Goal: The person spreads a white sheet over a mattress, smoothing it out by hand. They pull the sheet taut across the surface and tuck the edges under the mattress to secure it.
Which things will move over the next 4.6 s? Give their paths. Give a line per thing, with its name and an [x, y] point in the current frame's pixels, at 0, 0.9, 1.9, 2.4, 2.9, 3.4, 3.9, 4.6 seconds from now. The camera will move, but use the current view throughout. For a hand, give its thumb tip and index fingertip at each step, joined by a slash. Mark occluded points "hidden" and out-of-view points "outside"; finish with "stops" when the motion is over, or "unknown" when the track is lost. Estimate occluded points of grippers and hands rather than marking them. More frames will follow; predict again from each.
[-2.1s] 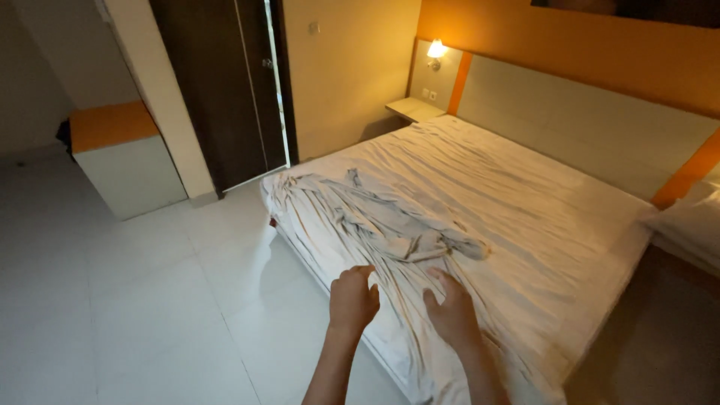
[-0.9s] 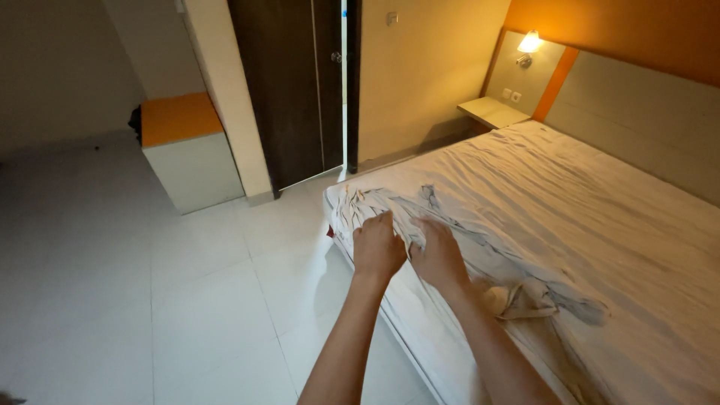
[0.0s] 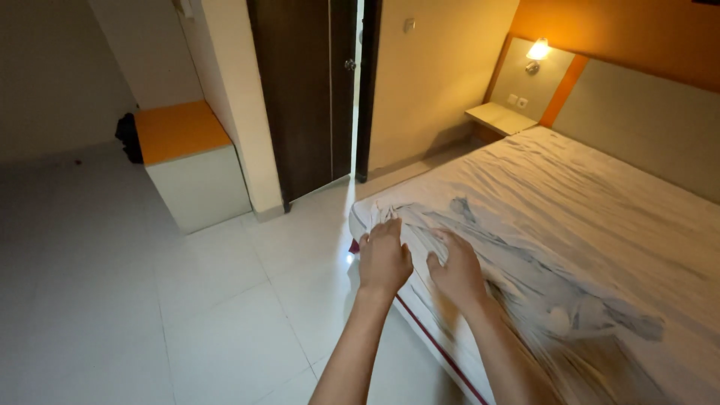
left hand: [404, 247]/[397, 221] [379, 212]/[374, 194] [358, 168]/[364, 157] [371, 162]/[374, 148] [376, 157]/[383, 147] [381, 157]/[389, 148] [400, 158]/[409, 151] [396, 144]/[406, 137]
right hand: [432, 255]/[434, 230] [404, 220]/[409, 197] [383, 186]/[397, 168] [392, 176]/[406, 160] [396, 165]/[412, 156] [399, 166]/[415, 158] [414, 165]/[431, 159] [402, 143]/[415, 139]

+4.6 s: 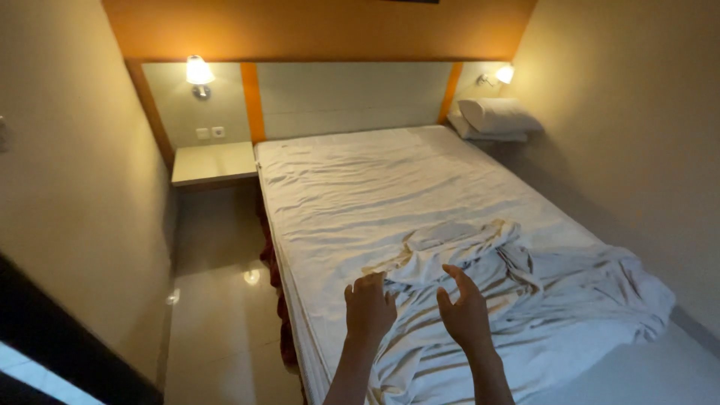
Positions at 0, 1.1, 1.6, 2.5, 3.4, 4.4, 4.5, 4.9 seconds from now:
left hand: [390, 293]/[382, 272] [365, 247]/[363, 231] [379, 240]/[386, 225] [398, 248]/[408, 235] [419, 264]/[435, 256] [450, 315]/[470, 307] [427, 337]/[446, 329] [382, 316]/[396, 304]
right hand: [440, 289]/[447, 267] [428, 258]/[435, 244] [420, 281]/[436, 268] [435, 307]/[453, 294] [418, 321]/[440, 312] [431, 354]/[472, 366] [412, 372]/[454, 384] [385, 345]/[413, 339]

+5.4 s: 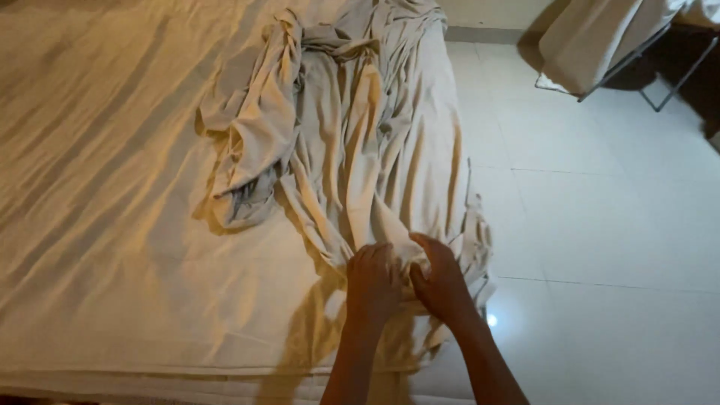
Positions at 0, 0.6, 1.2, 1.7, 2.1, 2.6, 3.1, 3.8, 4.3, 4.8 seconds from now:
white bed sheet: [354, 141] [362, 176] [370, 183] [368, 222] [367, 207] [370, 222] [392, 278] [420, 276] [408, 234] [377, 238]
left hand: [395, 262]/[388, 246] [380, 220]/[377, 210] [378, 252]/[368, 224] [385, 289]/[384, 248] [366, 257]/[369, 242] [369, 278]/[375, 258] [395, 321]/[392, 302] [436, 298]/[432, 264] [439, 296]/[434, 271] [448, 357]/[454, 333]
right hand: [415, 265]/[414, 235] [394, 223]/[392, 207] [383, 262]/[389, 229] [391, 290]/[405, 244] [387, 262]/[384, 235] [382, 277]/[376, 257] [405, 318]/[394, 297] [447, 289]/[449, 255] [446, 277]/[435, 260] [462, 335]/[449, 315]

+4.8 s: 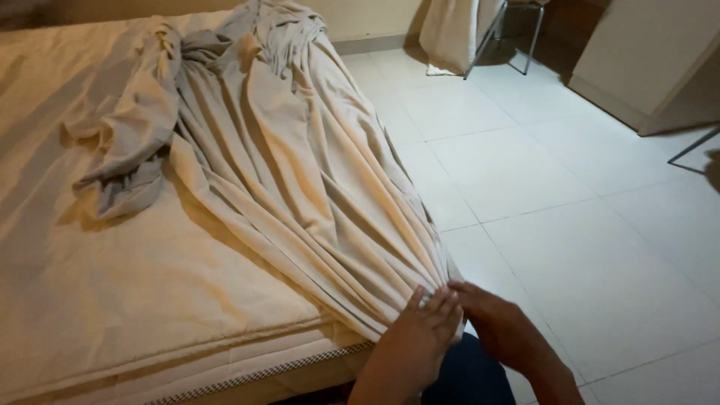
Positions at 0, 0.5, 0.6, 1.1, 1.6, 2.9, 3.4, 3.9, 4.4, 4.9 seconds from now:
white bed sheet: [270, 152] [294, 132] [295, 126] [291, 124] [291, 128] [294, 138] [304, 133] [298, 130] [317, 162] [312, 165]
left hand: [456, 339]/[457, 310] [472, 350]/[471, 304] [456, 316]/[454, 280] [352, 236]/[336, 205] [356, 249]/[342, 208] [281, 209]/[270, 195] [293, 194]/[263, 172] [281, 183]/[263, 164] [236, 229]/[220, 208] [237, 204]/[215, 181]
right hand: [468, 312]/[449, 292] [477, 310]/[464, 282] [470, 292]/[458, 263] [364, 241]/[366, 218] [359, 268]/[351, 239] [284, 220]/[285, 198] [290, 242]/[305, 202] [301, 229]/[290, 201] [281, 276]/[245, 245] [260, 229]/[254, 203]

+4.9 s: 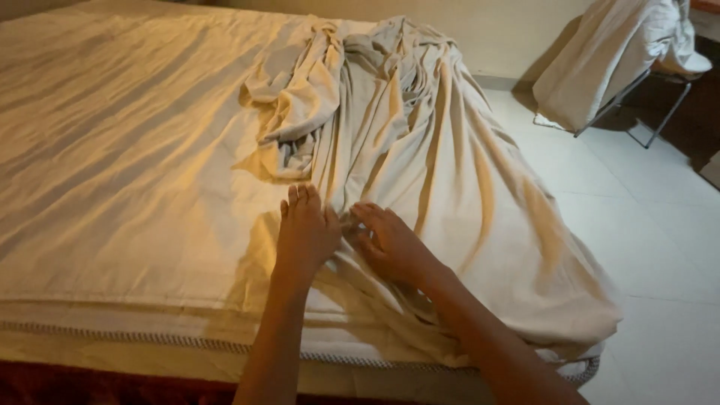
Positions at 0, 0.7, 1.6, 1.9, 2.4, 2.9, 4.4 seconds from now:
white bed sheet: [416, 180] [398, 163] [402, 181] [401, 187] [401, 186] [386, 174] [389, 198]
left hand: [328, 211]/[308, 186] [331, 191]/[316, 165] [250, 227]/[233, 196] [268, 218]/[248, 192] [376, 225]/[359, 206] [351, 224]/[338, 203] [531, 376]/[521, 335]
right hand: [360, 235]/[355, 209] [346, 232]/[344, 202] [304, 317]/[290, 256] [328, 274]/[319, 245] [413, 220]/[414, 201] [386, 229]/[392, 202] [517, 295]/[509, 276]

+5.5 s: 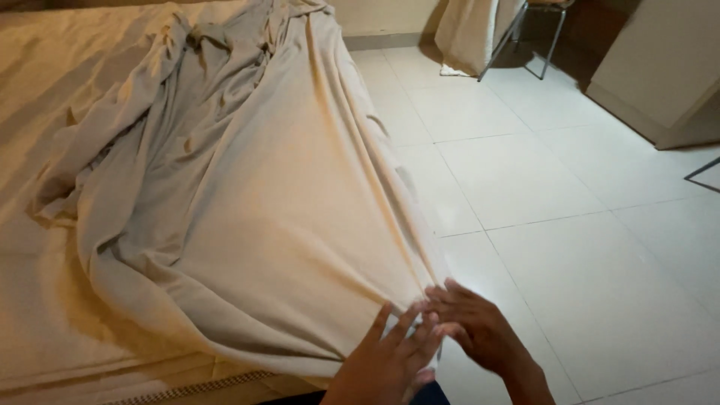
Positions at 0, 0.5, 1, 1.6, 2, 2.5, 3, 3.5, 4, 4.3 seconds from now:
white bed sheet: [248, 186] [258, 187] [237, 179] [225, 197] [225, 194] [238, 185] [244, 189] [266, 162] [275, 164] [278, 151]
left hand: [433, 379]/[440, 330] [391, 352]/[387, 294] [315, 254]/[290, 224] [299, 294]/[279, 256] [272, 276]/[254, 248] [223, 260]/[200, 233] [237, 261]/[209, 236] [296, 230]/[265, 206] [284, 220]/[285, 204] [266, 208]/[266, 180]
right hand: [438, 326]/[426, 307] [422, 293]/[407, 278] [326, 250]/[321, 229] [312, 298]/[312, 258] [289, 266]/[287, 235] [234, 239]/[246, 212] [248, 244]/[251, 218] [304, 211]/[302, 189] [312, 218]/[325, 206] [306, 203]/[320, 185]

